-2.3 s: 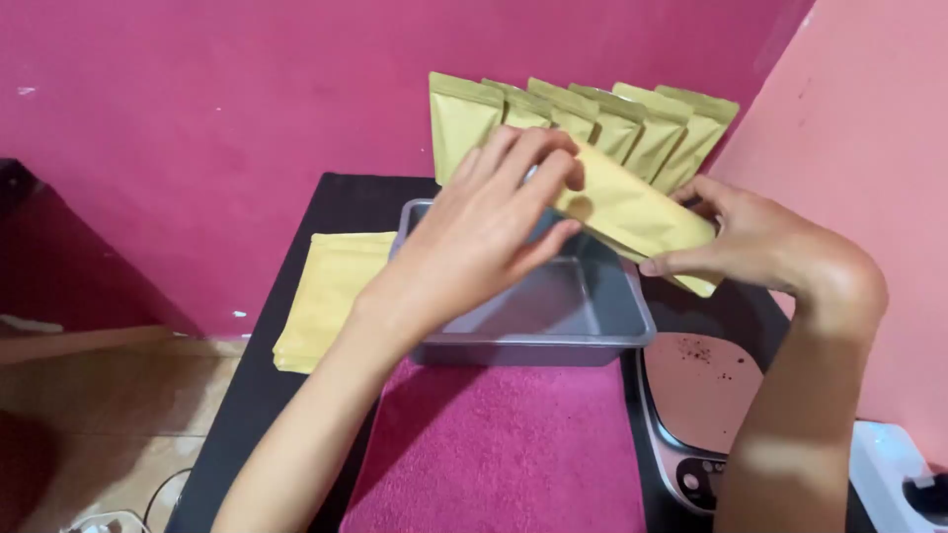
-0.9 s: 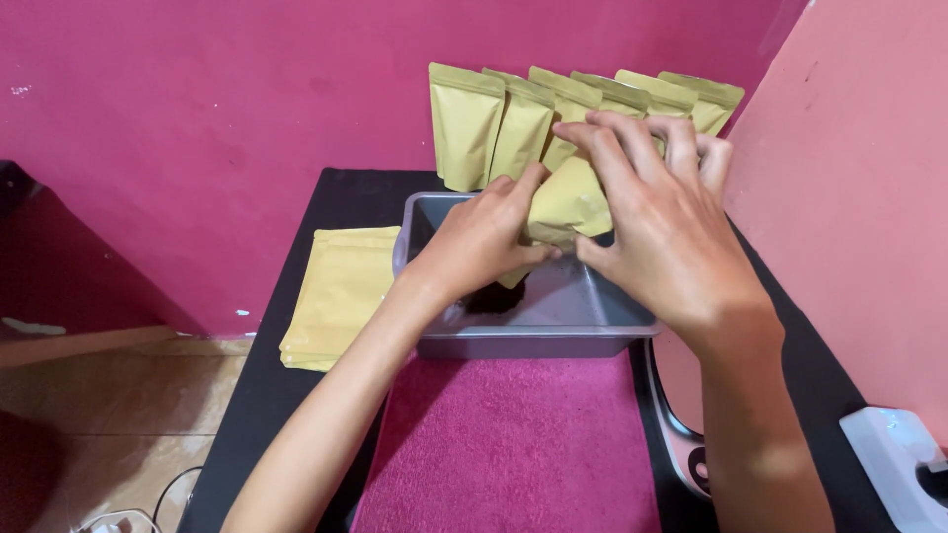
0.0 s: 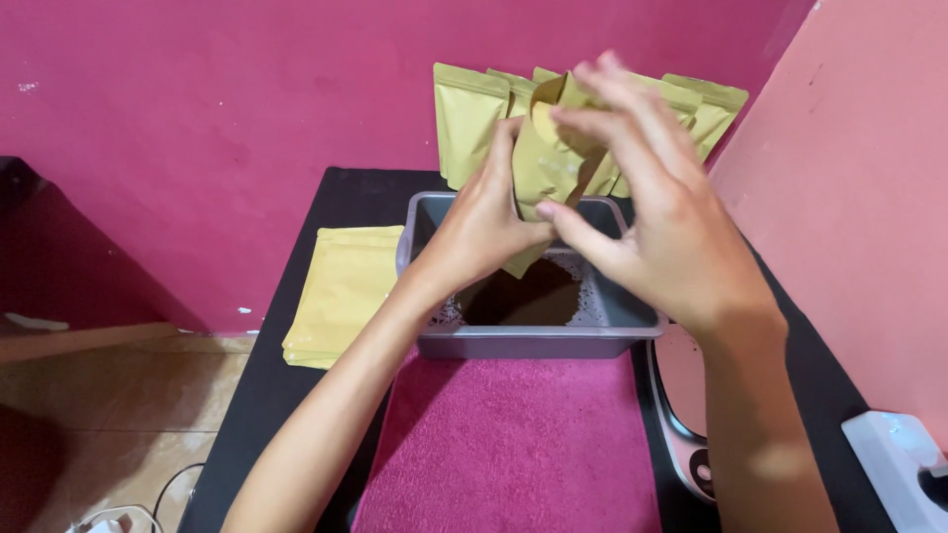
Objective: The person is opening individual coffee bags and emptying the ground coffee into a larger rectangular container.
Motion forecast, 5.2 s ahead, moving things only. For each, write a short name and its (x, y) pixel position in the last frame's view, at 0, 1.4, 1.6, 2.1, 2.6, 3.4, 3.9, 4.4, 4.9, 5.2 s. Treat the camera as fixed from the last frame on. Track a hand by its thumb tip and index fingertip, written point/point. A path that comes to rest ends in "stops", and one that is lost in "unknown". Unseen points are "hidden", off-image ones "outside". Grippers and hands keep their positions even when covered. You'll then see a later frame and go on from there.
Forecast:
yellow coffee pouch: (551, 170) (552, 179) (549, 184) (554, 174) (552, 163) (583, 179) (580, 181) (565, 210) (569, 208) (568, 198)
left hand: (562, 225)/(533, 125) (580, 220)/(542, 111) (568, 238)/(546, 118) (586, 223)/(532, 100) (601, 208)/(520, 81) (574, 190)/(540, 146) (564, 181)/(536, 167) (567, 185)/(538, 175) (559, 180)/(539, 157) (563, 183)/(546, 131)
right hand: (540, 210)/(551, 120) (549, 184)/(638, 26) (521, 257)/(546, 129) (580, 225)/(569, 171) (573, 223)/(551, 170) (667, 165)/(617, 150) (666, 156)/(621, 148) (617, 206)/(623, 181) (621, 180)/(623, 171) (604, 170)/(600, 160)

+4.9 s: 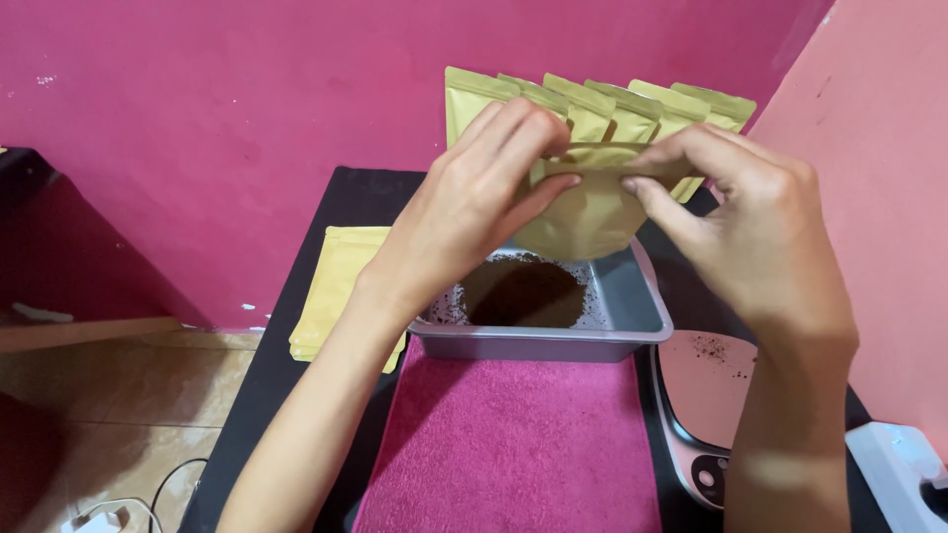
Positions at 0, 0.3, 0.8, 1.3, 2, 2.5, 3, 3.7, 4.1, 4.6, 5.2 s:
yellow coffee pouch: (584, 207) (583, 198) (625, 138) (649, 206) (615, 225) (640, 222) (647, 227) (665, 273) (655, 261) (616, 280) (574, 239)
left hand: (575, 180)/(557, 156) (579, 182)/(565, 131) (517, 203)/(512, 186) (574, 195)/(555, 175) (595, 223)/(547, 206) (601, 223)/(548, 218) (569, 227)/(541, 220) (595, 236)/(573, 227) (570, 232)/(533, 231) (597, 245)/(566, 222) (547, 157)/(559, 149)
right hand: (635, 182)/(638, 173) (620, 171)/(615, 161) (715, 137)/(743, 77) (607, 183)/(604, 162) (605, 180)/(630, 176) (610, 218)/(652, 208) (635, 216)/(659, 199) (622, 228)/(637, 207) (653, 204)/(684, 201) (628, 245)/(677, 207) (664, 191)/(699, 270)

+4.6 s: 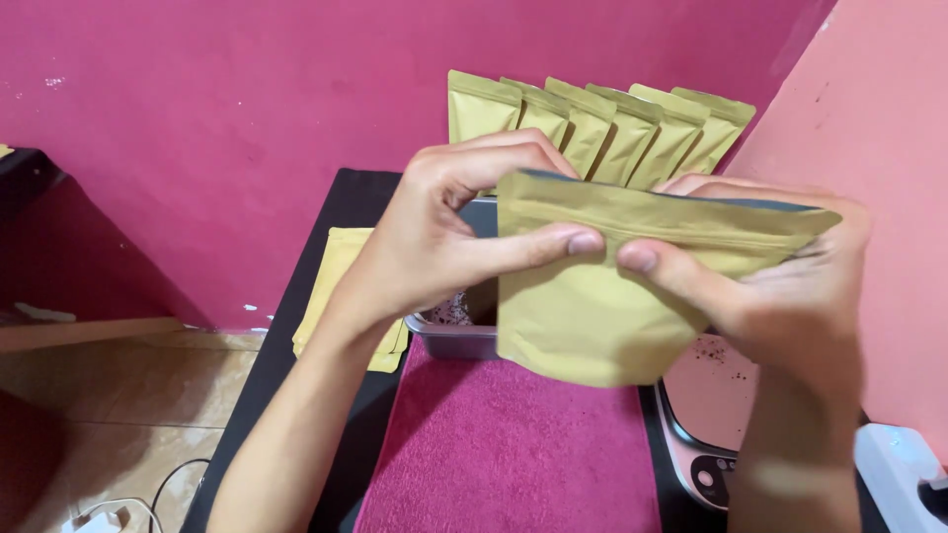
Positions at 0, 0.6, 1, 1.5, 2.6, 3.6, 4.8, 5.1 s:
yellow coffee pouch: (615, 281) (573, 241) (542, 161) (538, 150) (569, 205) (586, 180) (588, 184) (591, 188)
left hand: (596, 247)/(566, 224) (547, 160)/(558, 152) (490, 154)/(438, 153) (545, 224)/(464, 112) (567, 195)/(557, 167) (560, 171)/(557, 111) (571, 178)/(563, 107) (573, 183)/(565, 106)
right hand: (627, 247)/(676, 209) (662, 194)/(697, 272) (691, 168)/(655, 116) (611, 177)/(607, 98) (589, 192)/(575, 143) (545, 273)/(522, 202) (546, 241)/(520, 198) (545, 241)/(515, 210)

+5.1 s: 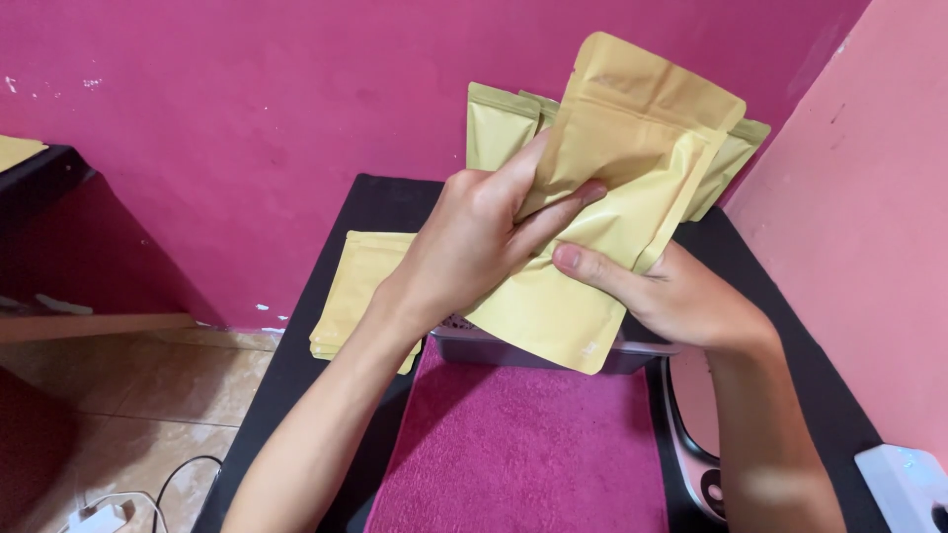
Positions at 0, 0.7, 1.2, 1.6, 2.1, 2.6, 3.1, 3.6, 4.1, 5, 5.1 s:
yellow coffee pouch: (607, 207) (604, 220) (606, 203) (593, 159) (593, 168) (591, 182) (422, 110) (379, 284) stops
left hand: (590, 202)/(585, 129) (583, 209)/(599, 160) (580, 195)/(576, 134) (598, 197)/(576, 108) (581, 176)/(583, 138) (568, 174)/(571, 163) (406, 92)/(371, 31) (365, 283)/(331, 225) (418, 284)/(412, 251) stops
right hand: (561, 257)/(532, 225) (557, 257)/(520, 243) (557, 266)/(529, 228) (597, 184)/(575, 173) (587, 190)/(565, 164) (575, 197)/(548, 179) (622, 189)/(598, 156) (641, 191)/(616, 156) (606, 210)/(585, 178) (590, 227)/(566, 216) (592, 226)/(570, 215)

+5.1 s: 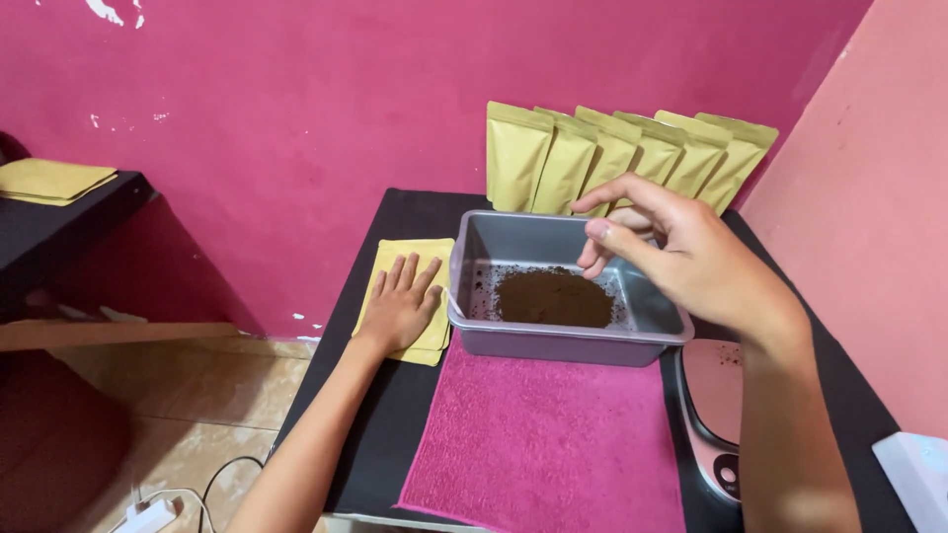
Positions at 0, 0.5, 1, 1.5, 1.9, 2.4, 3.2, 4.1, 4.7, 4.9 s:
yellow coffee pouch: (738, 160) (738, 160) (738, 160) (750, 140) (798, 114) (732, 223) (587, 460) (567, 476) (556, 471) (560, 471)
left hand: (438, 287)/(437, 259) (406, 262)/(415, 251) (398, 254)/(410, 245) (400, 254)/(412, 245) (400, 254)/(412, 244) (411, 294)/(429, 281) (575, 424)/(558, 452) (582, 448)/(594, 451) (525, 425)/(548, 434) (529, 424)/(542, 456)
right hand: (592, 230)/(573, 221) (713, 154)/(692, 152) (778, 133)/(770, 122) (759, 156)/(770, 130) (825, 110)/(821, 119) unknown

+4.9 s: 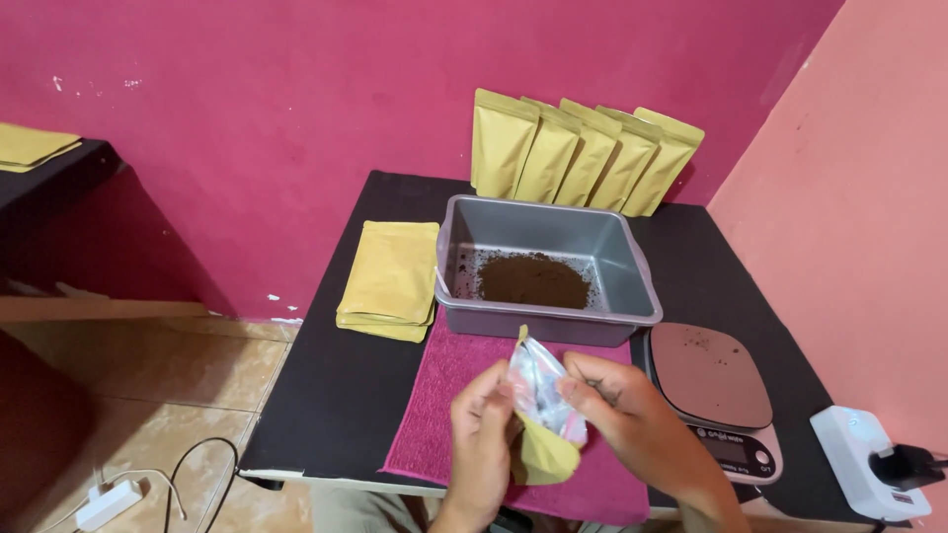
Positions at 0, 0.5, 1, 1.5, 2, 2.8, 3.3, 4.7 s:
yellow coffee pouch: (544, 415) (542, 407) (553, 403) (569, 420) (560, 410) (557, 388) (571, 322) (625, 182)
left hand: (513, 381)/(525, 409) (534, 366)/(542, 377) (527, 375)/(505, 391) (622, 504)/(544, 347) (600, 446)/(551, 360) (590, 440)/(535, 342) (613, 356)/(537, 249) (606, 166)/(574, 81)
right hand: (557, 380)/(583, 418) (564, 366)/(597, 390) (595, 382)/(607, 388) (575, 371)/(586, 374) (592, 381)/(611, 369) (588, 421)/(589, 425) (559, 458)/(579, 352) (661, 277)/(650, 199)

